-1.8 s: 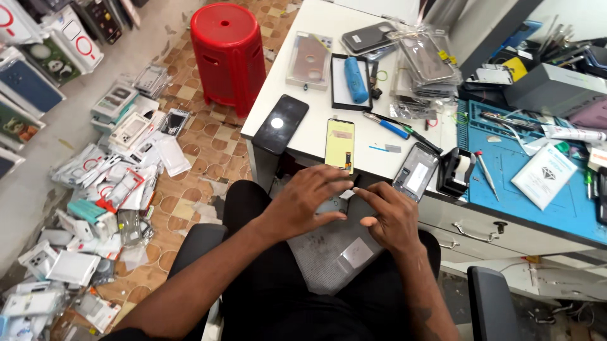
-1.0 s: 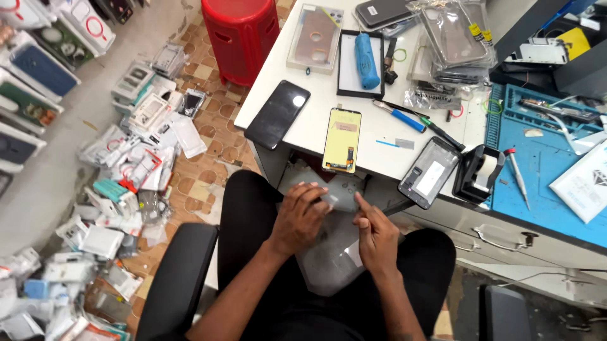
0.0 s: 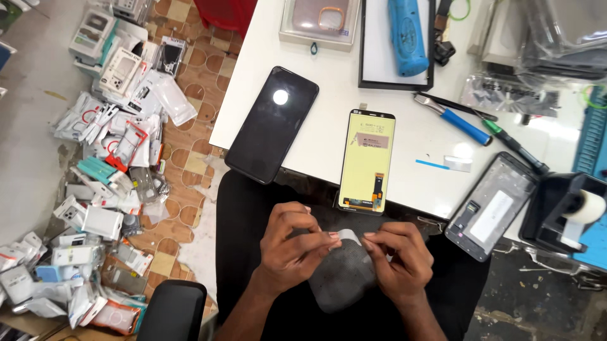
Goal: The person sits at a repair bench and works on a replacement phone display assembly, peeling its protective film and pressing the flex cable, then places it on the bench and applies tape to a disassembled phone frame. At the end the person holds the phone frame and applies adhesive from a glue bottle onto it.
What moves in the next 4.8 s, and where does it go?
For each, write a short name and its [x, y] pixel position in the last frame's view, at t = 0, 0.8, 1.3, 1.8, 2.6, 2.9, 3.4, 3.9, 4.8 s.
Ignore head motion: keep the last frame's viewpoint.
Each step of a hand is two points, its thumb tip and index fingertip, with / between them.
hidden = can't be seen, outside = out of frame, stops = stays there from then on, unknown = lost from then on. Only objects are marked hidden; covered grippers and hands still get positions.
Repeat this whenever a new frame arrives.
grey adhesive tape strip: [348, 235] [328, 250] [331, 245] [330, 241] [349, 254] [324, 228] [343, 261] [353, 260] [364, 250]
left hand: [341, 246]/[335, 239] [319, 252]/[313, 248] [319, 243]/[317, 241] [318, 238]/[315, 237] [339, 262]/[332, 251] [311, 253]/[306, 235] [333, 288]/[330, 263] [330, 280]/[326, 258] [349, 252]/[349, 250]
right hand: [366, 239]/[376, 234] [354, 250]/[371, 231] [348, 228]/[360, 209] [351, 235]/[357, 218] [362, 256]/[373, 253] [380, 259]/[392, 261] [338, 274]/[363, 266] [373, 268]/[377, 261] [391, 269]/[385, 254]

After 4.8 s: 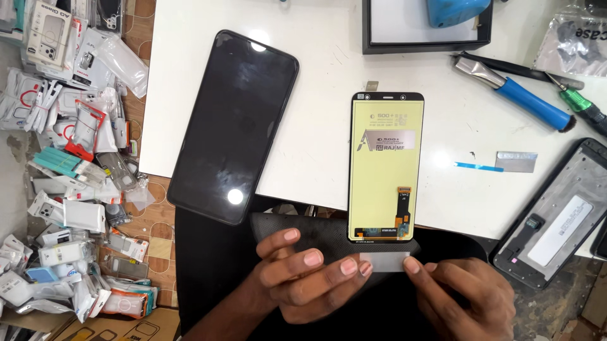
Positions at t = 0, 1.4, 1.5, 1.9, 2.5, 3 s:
grey adhesive tape strip: [384, 261] [381, 252] [380, 251] [381, 251] [384, 251] [377, 252]
left hand: [366, 269]/[367, 273] [360, 259]/[364, 260] [362, 260]/[362, 259] [366, 260]/[361, 260] [365, 261]/[364, 260] [358, 260]/[357, 257]
right hand: [415, 274]/[410, 265] [406, 264]/[404, 255] [405, 264]/[403, 255] [403, 261]/[406, 251] [397, 251]/[413, 247] [394, 250]/[401, 246]

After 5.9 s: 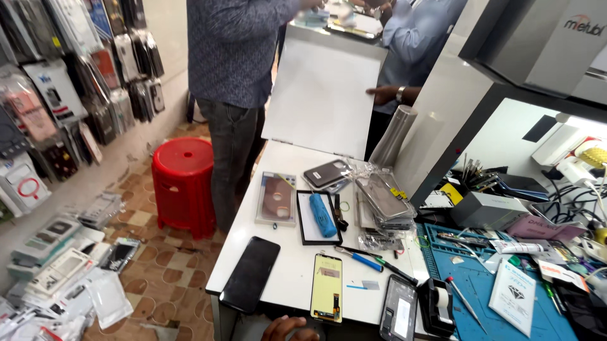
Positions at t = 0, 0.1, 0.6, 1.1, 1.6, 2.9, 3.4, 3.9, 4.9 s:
left hand: [323, 330]/[317, 329] [331, 333]/[324, 332] [342, 324]/[340, 322] [338, 329]/[337, 322] outside outside outside outside outside

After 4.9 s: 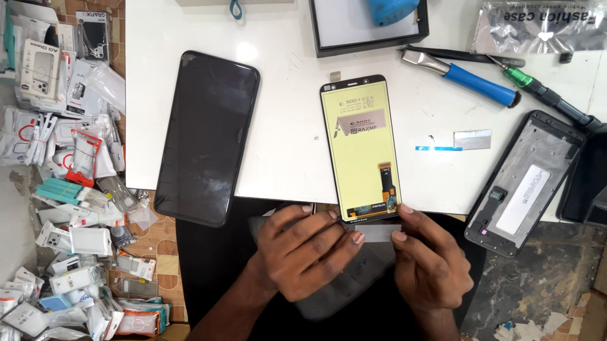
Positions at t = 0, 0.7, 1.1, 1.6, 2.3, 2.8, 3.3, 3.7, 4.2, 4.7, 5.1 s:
grey adhesive tape strip: [377, 233] [370, 226] [368, 227] [350, 245] [362, 242] [366, 234] [367, 234] [366, 233] [366, 232] [363, 219] [361, 210]
left hand: [353, 242]/[355, 239] [343, 230]/[352, 234] [344, 233]/[351, 236] [343, 256]/[339, 251] [343, 254]/[341, 247] [346, 248]/[347, 247] [345, 246]/[346, 242] [345, 245]/[346, 243] [346, 247]/[347, 238] [352, 239]/[343, 220] [356, 226]/[346, 209]
right hand: [393, 229]/[404, 231] [392, 226]/[396, 230] [389, 226]/[394, 228] [371, 267]/[420, 244] [386, 240]/[391, 243] [389, 244]/[391, 238] [384, 244]/[391, 241] [384, 241]/[393, 239] [385, 240]/[398, 235] [377, 228]/[397, 221] [375, 212]/[396, 204]

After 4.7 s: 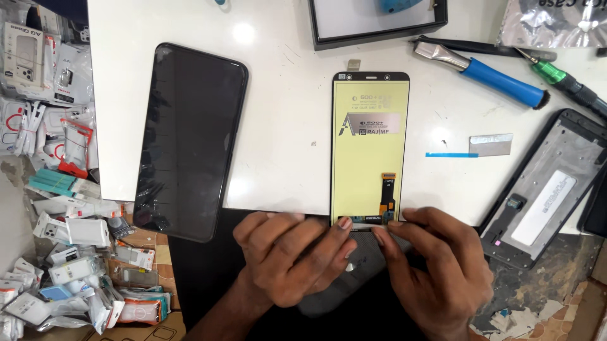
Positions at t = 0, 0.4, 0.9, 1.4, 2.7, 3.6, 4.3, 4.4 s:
grey adhesive tape strip: [365, 227] [363, 218] [366, 211] [368, 209] [360, 202] hidden hidden hidden
left hand: [353, 247]/[344, 227] [357, 231]/[347, 214] [364, 235]/[364, 219] [359, 230]/[352, 205] [373, 276]/[351, 209] outside outside outside
right hand: [380, 233]/[402, 226] [378, 217]/[401, 210] [381, 208]/[404, 202] [390, 199]/[429, 191] [401, 256]/[401, 233] outside outside outside

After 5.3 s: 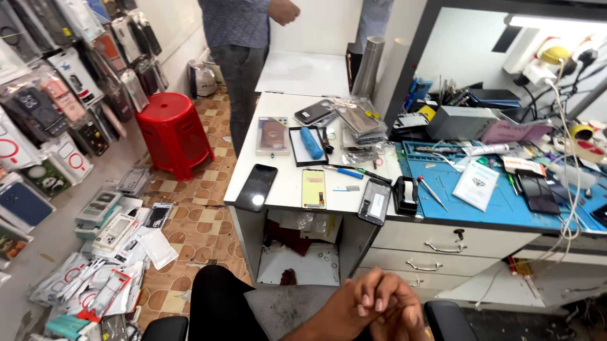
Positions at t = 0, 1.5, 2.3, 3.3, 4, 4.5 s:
white glue tube: [488, 150] [488, 150] [488, 150] [488, 150] [477, 147] [496, 118]
left hand: [386, 302]/[384, 306] outside/[346, 336] [369, 327]/[366, 311] [410, 286]/[402, 272] [375, 281]/[376, 281] [372, 267]/[371, 268]
right hand: [415, 313]/[384, 311] [356, 336]/[368, 312] [490, 202]/[491, 198] [425, 268]/[416, 250] [484, 157]/[467, 128] [492, 123]/[496, 119]

